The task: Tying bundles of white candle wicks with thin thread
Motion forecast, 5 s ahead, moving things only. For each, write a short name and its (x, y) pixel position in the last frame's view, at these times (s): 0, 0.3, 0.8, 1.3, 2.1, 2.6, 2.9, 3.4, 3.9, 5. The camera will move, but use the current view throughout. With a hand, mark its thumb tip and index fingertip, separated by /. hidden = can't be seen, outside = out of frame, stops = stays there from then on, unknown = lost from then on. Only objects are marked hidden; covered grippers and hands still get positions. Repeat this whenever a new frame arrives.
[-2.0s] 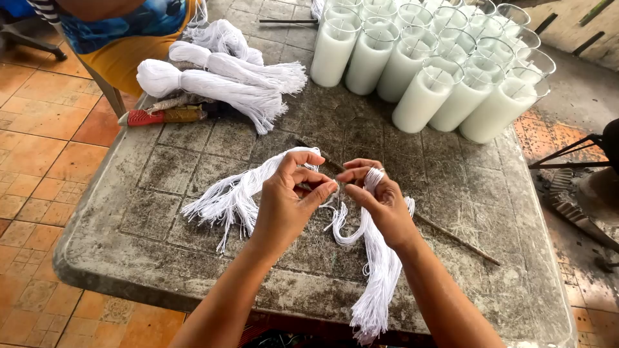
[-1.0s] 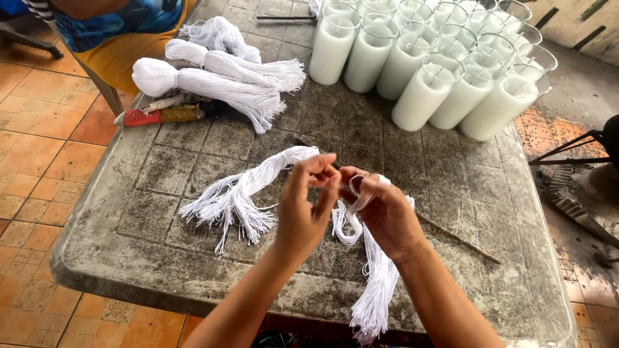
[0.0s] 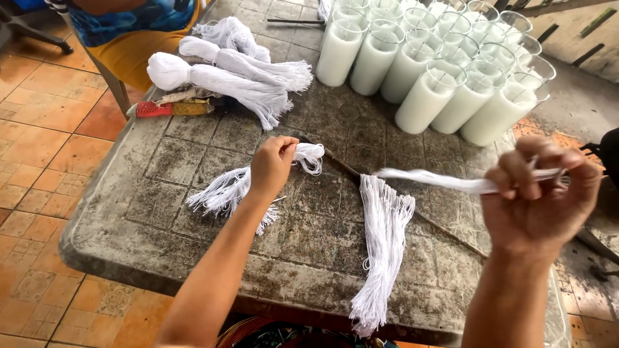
thin bunch of white wicks: (474, 185) (357, 165) (349, 156) (389, 223) (401, 202) (365, 216) (366, 218) (360, 189) (386, 180) (364, 209)
left hand: (293, 146)/(295, 142) (295, 170)/(302, 153) (292, 172)/(295, 159) (293, 169)/(295, 153) (282, 206)/(283, 201) (296, 207)/(290, 206) (298, 227)/(290, 225) (313, 185)/(323, 169) (304, 189)/(306, 191) (333, 187)/(337, 182)
right hand: (572, 156)/(567, 160) (329, 180)/(332, 174) (327, 162)/(330, 160) (443, 274)/(437, 281) (391, 183)/(395, 179) (315, 232)/(318, 223) (314, 230)/(319, 223) (309, 207)/(312, 201) (360, 189)/(363, 172) (335, 192)/(340, 188)

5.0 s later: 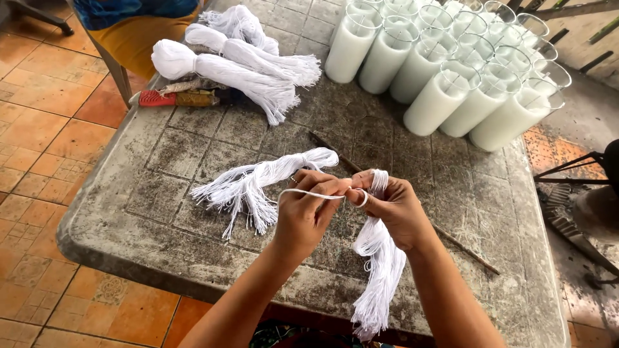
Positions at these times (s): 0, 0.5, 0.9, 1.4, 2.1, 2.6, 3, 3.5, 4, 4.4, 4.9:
thin bunch of white wicks: (374, 213) (373, 217) (372, 220) (374, 230) (362, 217) (348, 214) (352, 210) (334, 201) (351, 180) (331, 178) (325, 191)
left hand: (345, 189)/(349, 184) (351, 192)/(348, 195) (354, 192)/(352, 191) (340, 187)/(338, 190) (342, 193)/(342, 198) (343, 187)/(339, 189) (351, 202)/(336, 200) (320, 203)/(322, 226) (354, 175)/(346, 169) (340, 177)/(334, 159) (308, 157)/(302, 155)
right hand: (345, 193)/(350, 190) (351, 189)/(355, 186) (346, 192)/(353, 192) (356, 186)/(349, 194) (356, 190)/(343, 187) (368, 184)/(362, 195) (380, 170)/(379, 186) (380, 183)/(378, 186) (373, 164)/(372, 168) (349, 167)/(334, 164) (349, 168)/(356, 157)

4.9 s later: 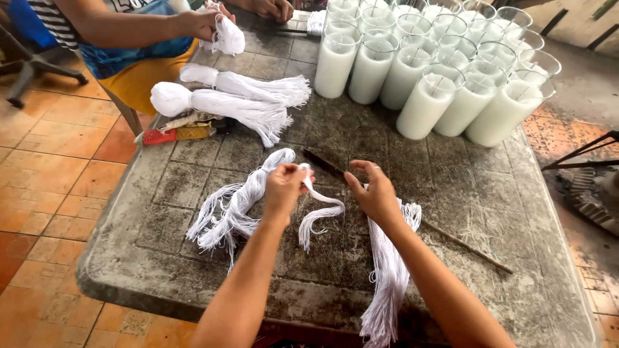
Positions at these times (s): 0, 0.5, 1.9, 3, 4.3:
white wick bundle with looped end: (242, 200) (242, 200) (242, 200) (238, 206) (275, 162)
thin bunch of white wicks: (327, 201) (314, 193) (318, 195) (355, 254) (355, 254)
long thin dark stick: (408, 215) (400, 206) (396, 196) (398, 204) (398, 204)
thick hank of folded white wicks: (390, 266) (383, 258) (389, 259) (328, 189) (328, 189)
left hand: (304, 170)/(298, 169) (273, 160)/(271, 160) (291, 156)/(281, 150) (276, 186)/(276, 176) (274, 133)/(285, 144)
right hand: (345, 177)/(351, 165) (358, 191)/(366, 182) (358, 188)/(361, 181) (318, 187)/(313, 178) (275, 129)/(273, 143)

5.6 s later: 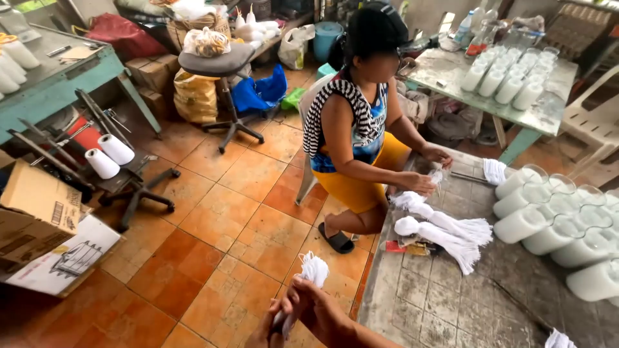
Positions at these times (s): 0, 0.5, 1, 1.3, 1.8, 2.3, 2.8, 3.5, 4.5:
white wick bundle with looped end: (298, 295) (306, 202) (338, 126) (339, 115) (334, 87) (330, 86) (328, 85) (340, 88) (405, 292)
left hand: (282, 321)/(281, 301) (250, 274)/(253, 273) (330, 154)/(327, 158) (333, 123)/(329, 128) (328, 89)/(324, 94) (324, 86)/(322, 93) (321, 87)/(321, 92) (329, 85)/(332, 91) (418, 284)/(418, 294)
right hand: (295, 278)/(298, 301) (325, 171)/(330, 191) (331, 108)/(330, 123) (360, 96)/(356, 109) (355, 75)/(346, 83) (349, 74)/(341, 82) (347, 74)/(339, 81) (369, 89)/(359, 94) outside

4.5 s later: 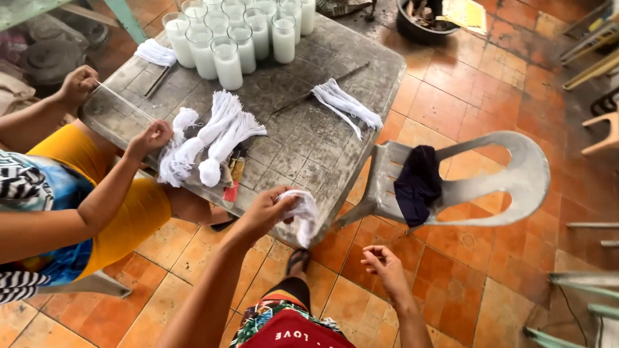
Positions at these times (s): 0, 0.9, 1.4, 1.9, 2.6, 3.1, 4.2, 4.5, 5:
white wick bundle with looped end: (302, 213) (299, 140) (303, 151) (310, 144) stops
left hand: (296, 197)/(304, 199) (317, 128)/(314, 125) (315, 129)/(313, 128) (327, 128)/(311, 120) (315, 117)/(314, 119) (309, 125)/(307, 125) (312, 124)/(310, 126) (319, 116)/(316, 118) (314, 113)/(310, 113)
right hand: (367, 253)/(365, 251) (338, 118)/(334, 114) (321, 130)/(317, 126) (314, 122)/(313, 119) (317, 113)/(314, 114) (320, 123)/(314, 117) (334, 121)/(333, 121) (322, 118)/(316, 115) (322, 112)/(313, 108)

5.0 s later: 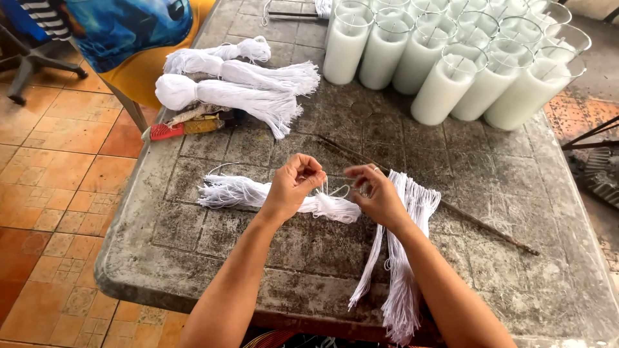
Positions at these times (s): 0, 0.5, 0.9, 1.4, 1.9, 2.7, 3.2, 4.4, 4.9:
white wick bundle with looped end: (273, 197) (279, 200) (236, 187) (231, 195) stops
thin white thread strands: (329, 186) (342, 201) (362, 258) (351, 196) (310, 218) (292, 228) (296, 208) (309, 206) (297, 231)
left hand: (323, 174)/(319, 168) (333, 214)/(332, 209) (305, 170)/(302, 152) (299, 227)/(310, 220) (287, 226)/(283, 222) (272, 244)/(260, 239) (257, 197)/(286, 174) (288, 200)/(285, 206) (317, 206)/(318, 198)
right hand: (352, 196)/(346, 177) (355, 187)/(354, 193) (446, 290)/(439, 301) (427, 167)/(429, 173) (316, 223)/(316, 211) (308, 226)/(313, 219) (292, 213)/(296, 211) (300, 196)/(298, 192) (303, 213)/(305, 216)

